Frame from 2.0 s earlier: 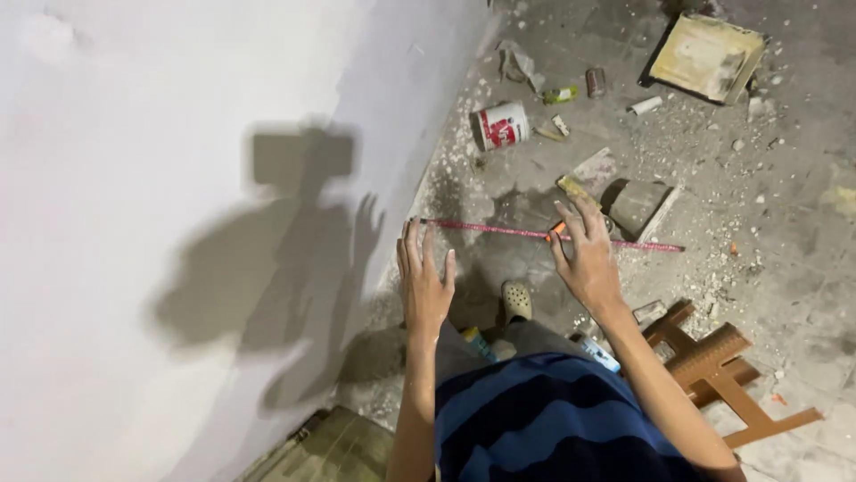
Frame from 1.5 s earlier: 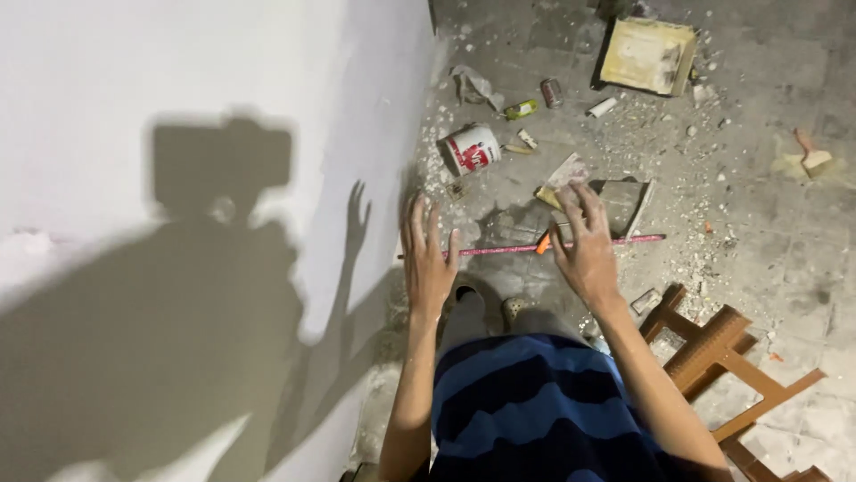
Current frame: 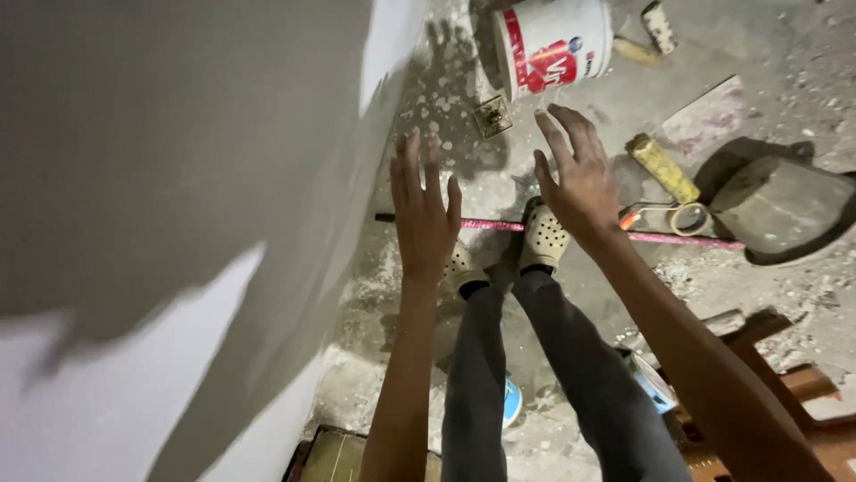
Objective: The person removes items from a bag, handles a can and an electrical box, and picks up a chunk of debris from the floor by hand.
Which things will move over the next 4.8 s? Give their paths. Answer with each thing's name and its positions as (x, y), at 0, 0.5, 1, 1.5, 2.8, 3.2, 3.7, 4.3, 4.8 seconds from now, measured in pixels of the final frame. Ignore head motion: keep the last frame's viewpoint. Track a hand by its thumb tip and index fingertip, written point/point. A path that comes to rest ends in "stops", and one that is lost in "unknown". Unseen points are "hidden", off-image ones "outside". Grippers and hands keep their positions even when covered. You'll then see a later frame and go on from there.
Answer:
square electrical box: (492, 116) (484, 120) (492, 126) (529, 197) hidden hidden hidden outside outside
left hand: (450, 176)/(432, 137) (443, 168)/(433, 139) (449, 183)/(439, 156) (464, 225)/(450, 191) unknown
right hand: (539, 157)/(541, 114) (505, 133)/(480, 106) (495, 134)/(492, 112) (518, 225)/(536, 170) unknown

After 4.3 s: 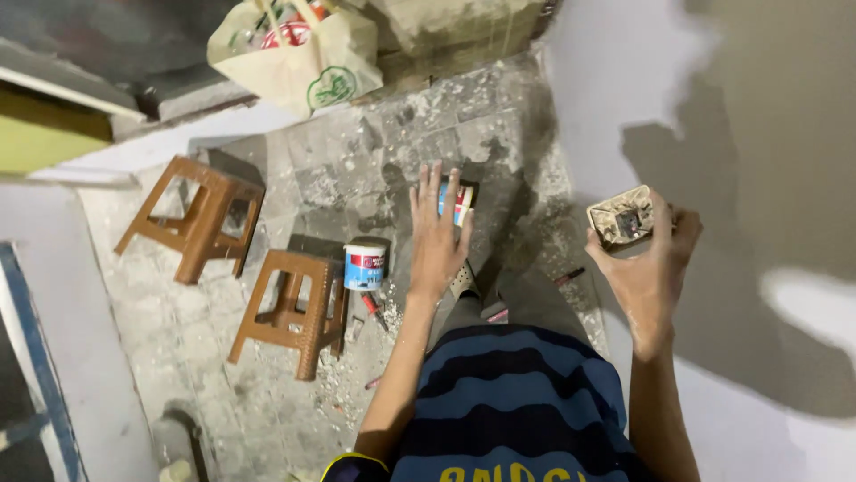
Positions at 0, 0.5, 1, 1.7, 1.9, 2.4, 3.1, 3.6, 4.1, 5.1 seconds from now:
square electrical box: (623, 218) (564, 109) (486, 74) (265, 40) (239, 23) outside outside outside outside hidden
cream tote bag: (297, 56) (297, 56) (297, 56) (297, 56) (297, 56) (297, 56) (297, 56) (297, 56) (271, 47) (255, 33)
left hand: (469, 211)/(454, 169) (441, 173)/(408, 139) (369, 176)/(327, 151) (211, 101)/(172, 72) (197, 86)/(156, 55) (167, 33)/(123, 1) (166, 12)/outside (210, 44)/(214, 30) (207, 56)/(208, 37) (194, 61)/(196, 39)
right hand: (593, 238)/(647, 194) (547, 139)/(570, 75) (479, 108)/(482, 40) (268, 75)/(256, 4) (247, 59)/outside (187, 17)/outside outside outside outside (223, 49)/(222, 43)

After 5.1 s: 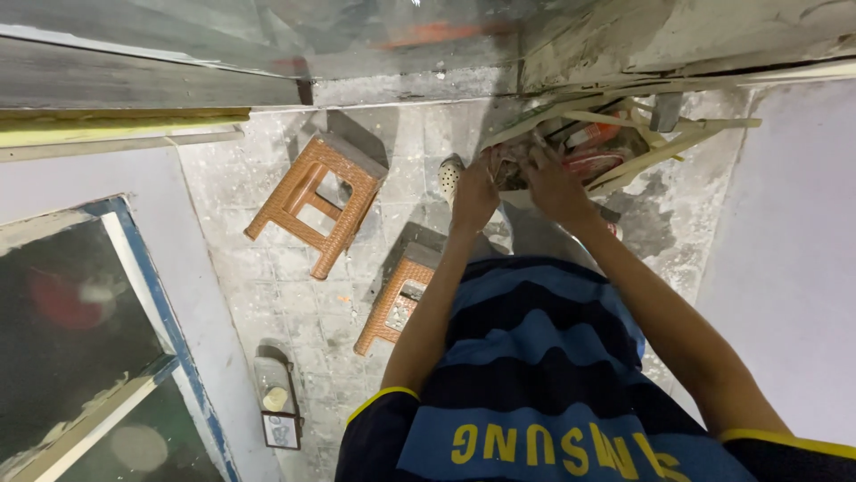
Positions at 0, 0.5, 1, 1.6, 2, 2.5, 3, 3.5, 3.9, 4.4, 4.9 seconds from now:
cream tote bag: (564, 153) (569, 152) (567, 153) (569, 155) (575, 151) (587, 145) stops
left hand: (484, 176)/(490, 145) (484, 181)/(495, 151) (484, 179)/(487, 146) (493, 169)/(496, 127) (493, 170)/(501, 133) (493, 195)/(494, 170) (432, 229)/(405, 201) (326, 308)/(290, 298) (252, 369)/(213, 374) (216, 400)/(179, 422) (212, 416)/(189, 441)
right hand: (528, 175)/(522, 159) (532, 164)/(510, 148) (542, 189)/(528, 168) (537, 187)/(536, 158) (527, 187)/(527, 169) (547, 215)/(536, 185) (522, 192)/(519, 176) (355, 260)/(341, 245) (232, 340)/(216, 336) (150, 388)/(140, 388) (146, 429)/(140, 432)

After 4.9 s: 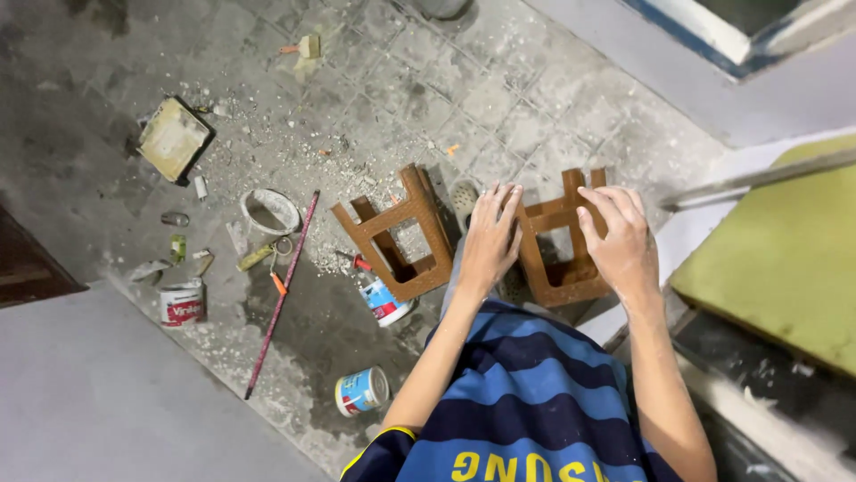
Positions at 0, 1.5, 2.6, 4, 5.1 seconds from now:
left hand: (519, 226)/(518, 186) outside (392, 171)/(378, 186) (337, 56)/(310, 60) outside
right hand: (581, 212)/(582, 191) outside (386, 141)/(379, 141) outside outside

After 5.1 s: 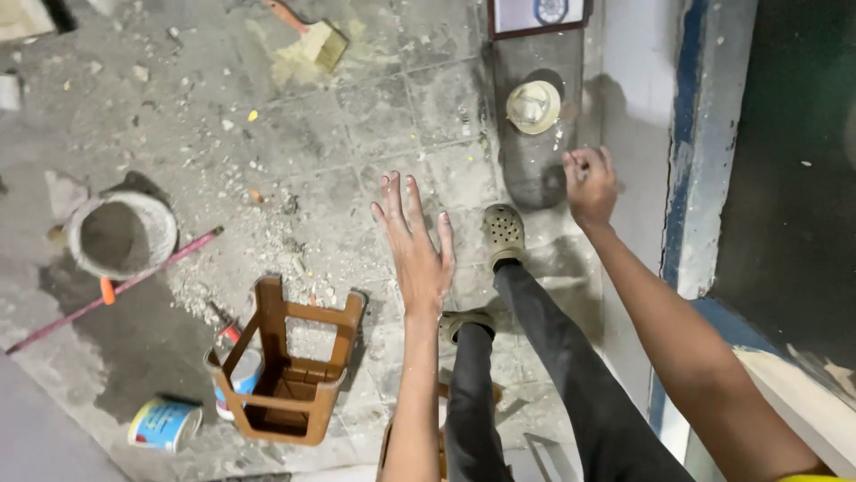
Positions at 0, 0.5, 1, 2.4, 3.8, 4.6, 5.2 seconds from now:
left hand: (442, 214)/(407, 177) (359, 430)/(289, 416) outside unknown
right hand: (567, 156)/(575, 159) (541, 272)/(554, 263) outside unknown

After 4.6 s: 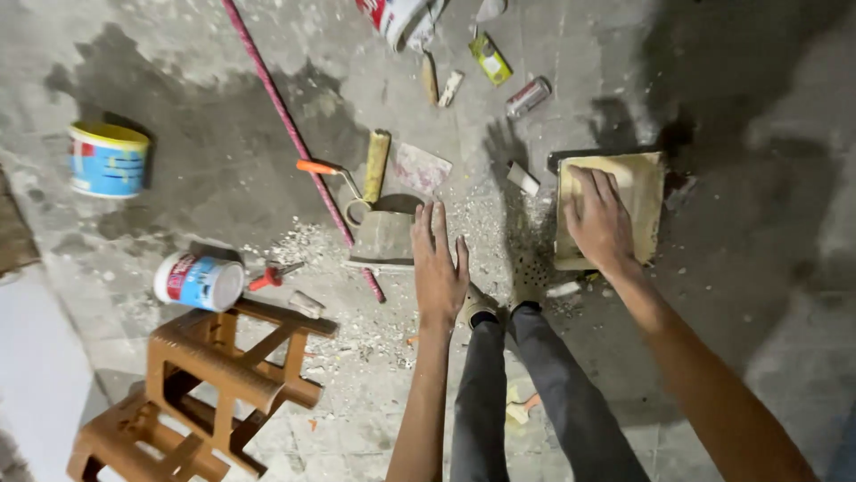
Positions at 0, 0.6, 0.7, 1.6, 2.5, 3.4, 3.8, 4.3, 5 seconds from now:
small white cylindrical piece: (523, 178) (518, 167) (517, 173) (489, 228) outside outside outside outside outside
left hand: (459, 237)/(437, 202) (460, 211)/(447, 183) (461, 214)/(450, 188) (392, 283)/(355, 247) outside outside outside outside outside
right hand: (571, 201)/(575, 167) (519, 187)/(529, 160) (519, 187)/(525, 164) (478, 240)/(489, 206) outside outside outside outside outside

